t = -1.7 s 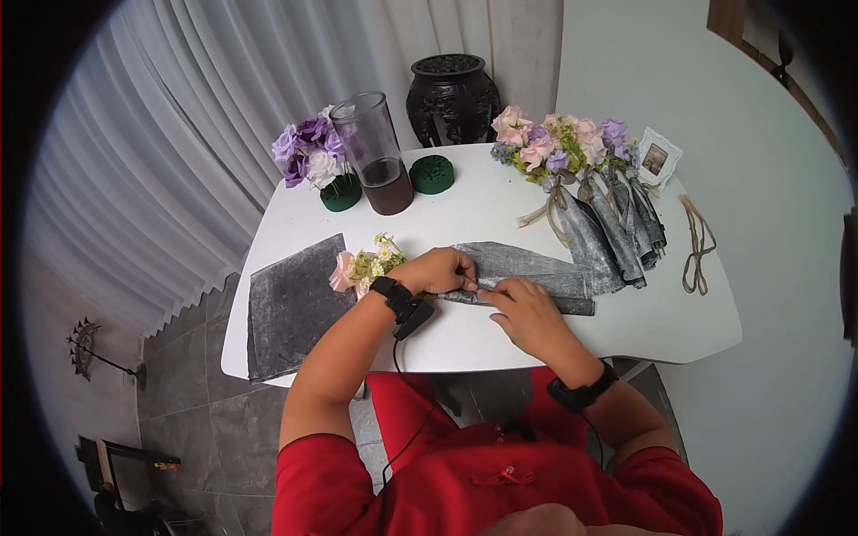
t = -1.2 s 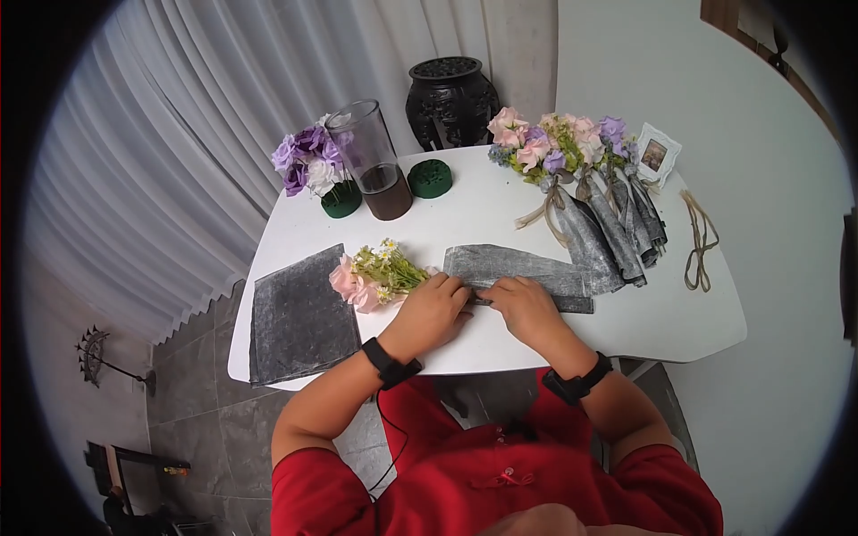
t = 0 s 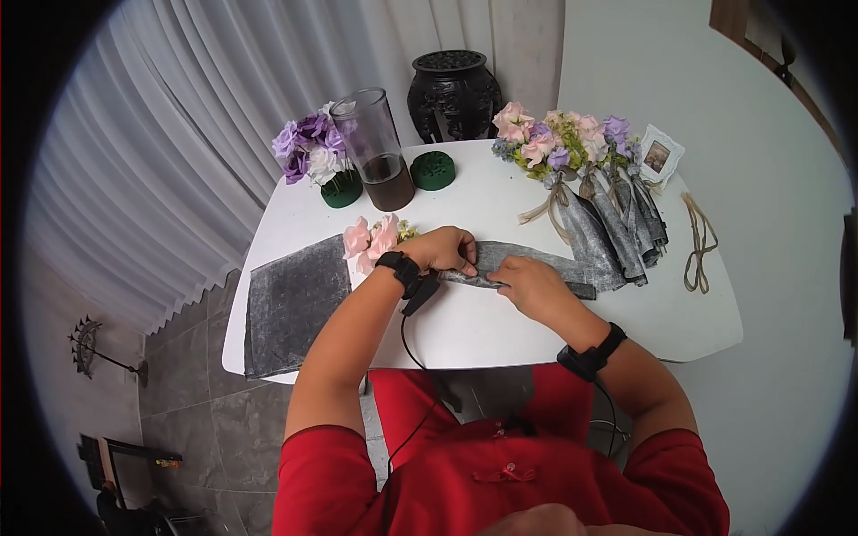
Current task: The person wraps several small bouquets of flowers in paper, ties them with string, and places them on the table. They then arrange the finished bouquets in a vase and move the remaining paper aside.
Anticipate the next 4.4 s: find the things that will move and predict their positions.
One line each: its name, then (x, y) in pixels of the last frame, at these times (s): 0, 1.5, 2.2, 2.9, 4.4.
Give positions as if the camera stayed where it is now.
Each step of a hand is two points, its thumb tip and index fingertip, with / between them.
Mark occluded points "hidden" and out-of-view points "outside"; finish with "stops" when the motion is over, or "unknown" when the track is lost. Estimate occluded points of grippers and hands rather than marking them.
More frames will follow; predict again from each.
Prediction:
pink rose bouquet: (379, 244) (400, 234) (397, 226) (402, 220) (443, 148)
gray wrapping paper sheet: (509, 265) (505, 258) (501, 252) (510, 247) (487, 266)
left hand: (473, 276)/(468, 264) (484, 261)/(482, 256) (482, 253)/(481, 246) (487, 251)/(486, 244) (465, 208)/(481, 213)
right hand: (502, 292)/(494, 279) (513, 269)/(507, 259) (518, 266)/(517, 258) (518, 247)/(516, 240) (484, 256)/(490, 246)

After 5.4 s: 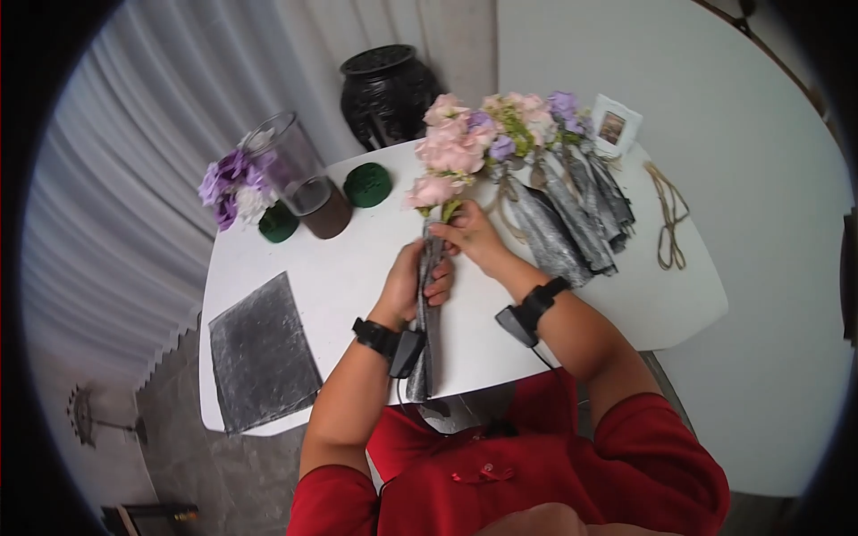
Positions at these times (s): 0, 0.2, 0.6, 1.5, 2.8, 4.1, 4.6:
pink rose bouquet: (444, 169) (451, 167) (432, 164) (433, 170) (368, 156) (432, 165) (444, 161)
gray wrapping paper sheet: (428, 308) (431, 309) (420, 305) (420, 302) (412, 292) (414, 298) (420, 312)
piece of jute twine: (668, 217) (668, 217) (668, 217) (662, 216) (480, 259) (429, 242) (415, 233)
left hand: (429, 241)/(453, 249) (436, 241)/(457, 256) (416, 244)/(439, 240) (423, 246)/(442, 244) (388, 231)/(412, 212) (416, 239)/(424, 249) (428, 246)/(436, 252)
right hand: (432, 226)/(450, 210) (436, 219)/(453, 208) (484, 202)/(480, 199) (673, 201)/(678, 207) (508, 272)/(512, 262) (450, 244)/(448, 251) (433, 226)/(439, 213)

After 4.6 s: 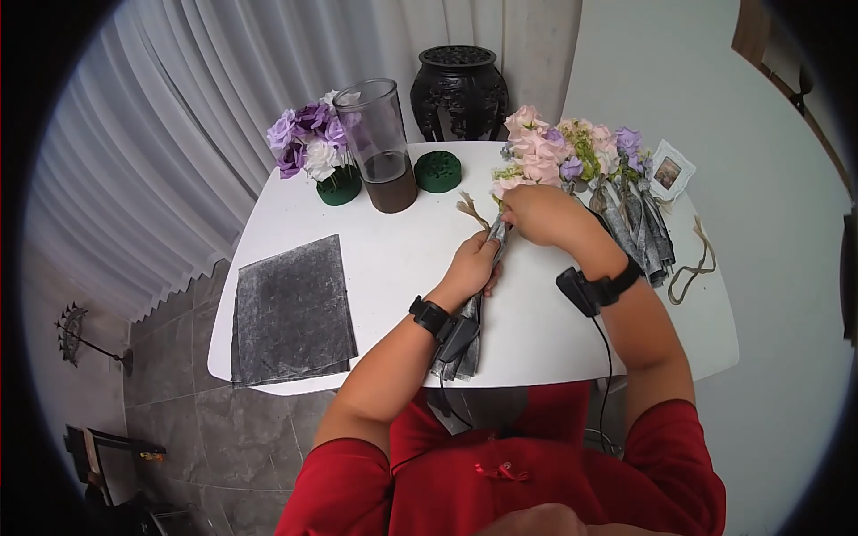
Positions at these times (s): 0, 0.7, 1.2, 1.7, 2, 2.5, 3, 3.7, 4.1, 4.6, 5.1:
pink rose bouquet: (528, 166) (513, 157) (573, 186) (564, 181) (555, 180) (530, 166) (522, 169) (490, 194) (491, 194) (521, 201) (518, 196)
gray wrapping paper sheet: (473, 301) (467, 287) (484, 299) (477, 294) (473, 298) (470, 290) (500, 303) (531, 327) (511, 329) (488, 337) (486, 330)
piece of jute twine: (488, 225) (466, 219) (514, 243) (506, 237) (502, 237) (492, 226) (504, 233) (512, 251) (507, 241) stops
left hand: (496, 241)/(501, 248) (474, 216)/(487, 241) (509, 237)/(503, 288) (499, 230)/(506, 265) (495, 230)/(511, 255) (481, 221)/(491, 239) (498, 232)/(497, 235) (506, 241)/(509, 242) (501, 248)/(504, 249) (508, 255)/(511, 252) (499, 239)/(502, 250)
right hand: (508, 222)/(514, 212) (563, 190)/(559, 199) (514, 246)/(500, 223) (525, 248)/(518, 249) (525, 240)/(517, 245) (513, 243)/(510, 250) (505, 238)/(520, 242) (508, 263)/(518, 258) (508, 253)/(516, 251) stops

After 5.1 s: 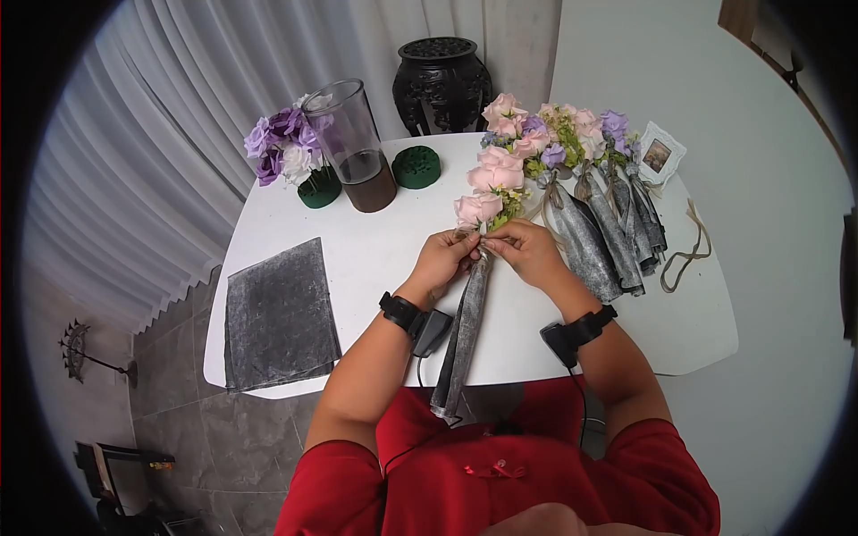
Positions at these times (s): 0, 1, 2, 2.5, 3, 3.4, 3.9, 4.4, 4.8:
pink rose bouquet: (493, 188) (482, 182) (492, 188) (494, 187) (496, 185) (496, 180) (496, 178) (463, 180) (471, 182)
gray wrapping paper sheet: (466, 327) (484, 320) (468, 329) (480, 326) (469, 321) (458, 310) (463, 305) (487, 316) (490, 321)
left hand: (476, 234)/(480, 244) (481, 243)/(483, 239) (479, 253)/(484, 244) (480, 252)/(483, 244) (476, 248)/(477, 243) (464, 235)/(456, 235) (465, 237)/(456, 237) (478, 238)/(469, 233) (484, 244)/(482, 243)
right hand: (489, 244)/(489, 240) (496, 256)/(498, 260) (491, 245)/(484, 241) (501, 247)/(503, 240) (492, 236)/(487, 230) (507, 229)/(507, 227) (506, 233)/(508, 232) (490, 238)/(495, 233) (486, 239)/(485, 230)

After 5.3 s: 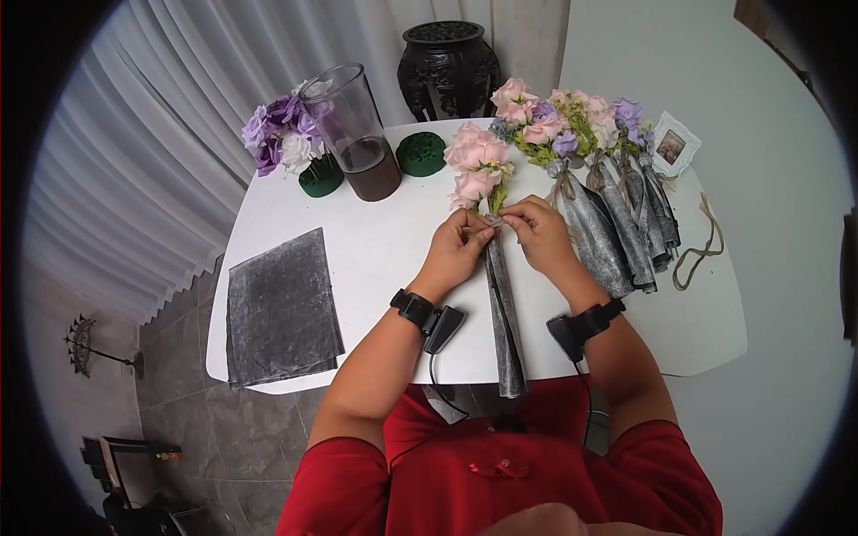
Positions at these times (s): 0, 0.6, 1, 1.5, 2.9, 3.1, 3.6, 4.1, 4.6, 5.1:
right hand: (508, 218)/(505, 211) (491, 239)/(496, 235) (496, 235)/(501, 233) (498, 241)/(503, 239) (498, 233)/(491, 226) (497, 231)/(496, 223) (495, 223)/(496, 223) (493, 231)/(494, 227) stops

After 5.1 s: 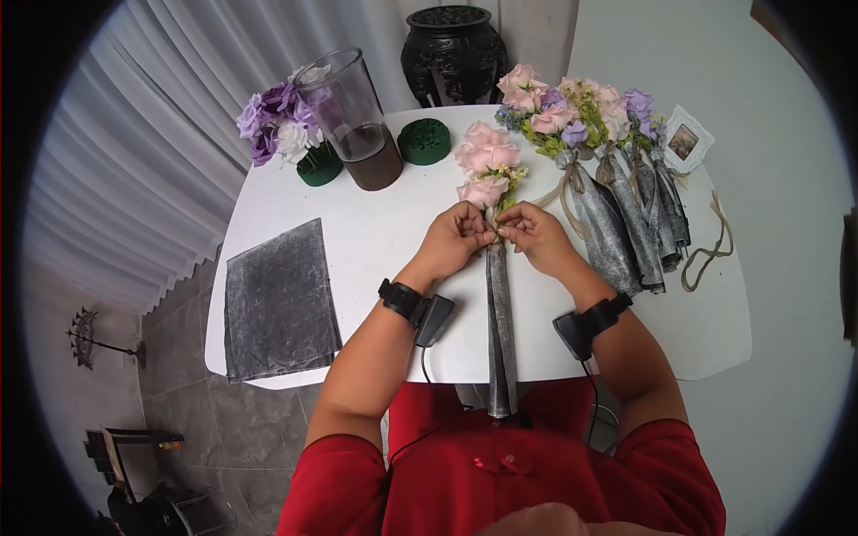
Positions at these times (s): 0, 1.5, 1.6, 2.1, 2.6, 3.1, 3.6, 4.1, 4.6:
pink rose bouquet: (489, 166) (495, 160) (498, 161) (490, 161) (494, 156) (494, 157) (499, 137) (497, 144) (512, 145)
gray wrapping paper sheet: (500, 322) (467, 307) (478, 307) (506, 311) (512, 311) (520, 311) (471, 288) (477, 296) (480, 297)
piece of jute twine: (496, 230) (491, 212) (493, 213) (497, 223) (498, 220) (503, 219) (485, 211) (490, 214) (501, 217)
left hand: (491, 237)/(481, 228) (476, 210)/(472, 205) (482, 215)/(478, 210) (492, 223)/(489, 217) (479, 223)/(470, 218) (514, 237)/(512, 238) (481, 216)/(502, 221) (505, 241)/(504, 240) (511, 249)/(509, 251)
right hand: (500, 229)/(499, 222) (504, 223)/(508, 218) (503, 222)/(506, 217) (501, 227)/(504, 221) (509, 216)/(509, 215) (515, 207)/(516, 205) (516, 209)/(515, 201) (507, 218)/(510, 212) (509, 221)/(516, 211)

